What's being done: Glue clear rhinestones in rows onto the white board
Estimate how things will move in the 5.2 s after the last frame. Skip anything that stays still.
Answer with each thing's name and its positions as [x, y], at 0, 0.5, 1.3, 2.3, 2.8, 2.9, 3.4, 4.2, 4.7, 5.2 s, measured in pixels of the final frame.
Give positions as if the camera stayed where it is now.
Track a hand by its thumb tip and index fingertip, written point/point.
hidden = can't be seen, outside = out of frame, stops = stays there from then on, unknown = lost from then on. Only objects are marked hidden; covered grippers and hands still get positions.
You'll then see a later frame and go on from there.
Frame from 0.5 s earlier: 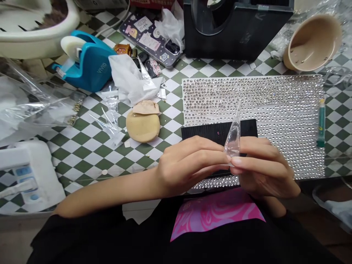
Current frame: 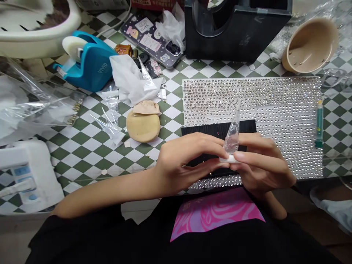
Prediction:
clear plastic glue cone: [233, 138] [233, 138] [222, 128] [211, 107] [203, 109] [203, 109] [201, 110] [199, 110] [198, 110] [196, 110]
left hand: [225, 167]/[234, 163] [228, 162]/[217, 157] [227, 145]/[221, 140] [192, 143]/[198, 139] stops
right hand: [229, 164]/[240, 156] [228, 157]/[255, 148] [220, 144]/[233, 124] [213, 113]/[210, 102] [201, 111]/[201, 110] [200, 111]/[201, 111] [200, 110]/[201, 113] [197, 113]/[198, 114] stops

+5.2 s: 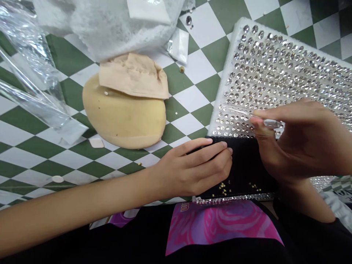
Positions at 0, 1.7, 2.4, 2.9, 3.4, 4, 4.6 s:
clear plastic glue cone: [254, 115] [279, 114] hidden outside outside outside outside
left hand: [219, 164]/[231, 161] [220, 164]/[232, 160] [242, 178]/[257, 167] outside outside outside outside/[349, 240]
right hand: [254, 121]/[248, 123] [272, 117]/[281, 114] unknown

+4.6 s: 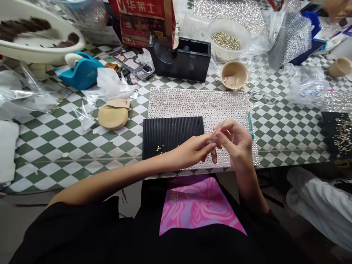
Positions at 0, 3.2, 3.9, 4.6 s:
clear plastic glue cone: [215, 136] [150, 27] [182, 72] [208, 120]
red-handled snips: hidden outside [283, 39] [266, 68]
left hand: [221, 145]/[219, 151] [157, 27]/[170, 40] [188, 68]/[195, 84] [215, 119]/[224, 127]

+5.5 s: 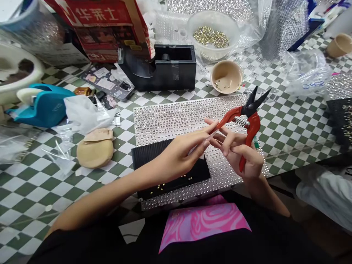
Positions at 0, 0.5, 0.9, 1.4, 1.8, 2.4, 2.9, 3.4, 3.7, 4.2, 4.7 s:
clear plastic glue cone: [205, 142] [192, 125] [198, 130] [197, 128] [191, 122] [183, 115] [189, 121] [171, 145] [137, 147] [147, 133] [147, 133]
red-handled snips: [247, 113] [240, 116] [215, 127] [214, 129] [207, 122] [231, 101] [285, 138] [272, 145] stops
left hand: [212, 144]/[221, 150] [198, 125]/[205, 134] [202, 129]/[207, 142] [200, 128]/[207, 140] [195, 120]/[203, 132] [188, 109]/[195, 122] [201, 126]/[194, 127] [178, 149]/[196, 124] [123, 168]/[147, 128] [112, 161]/[128, 156] [118, 164]/[132, 160]
right hand: [232, 150]/[229, 157] [231, 143]/[227, 146] [217, 147]/[218, 125] [212, 146]/[211, 138] [206, 140]/[208, 136] [225, 120]/[224, 118] [274, 141]/[291, 134] [177, 165]/[178, 146] [145, 157]/[147, 148] [147, 137]/[143, 134] [145, 138]/[148, 141]

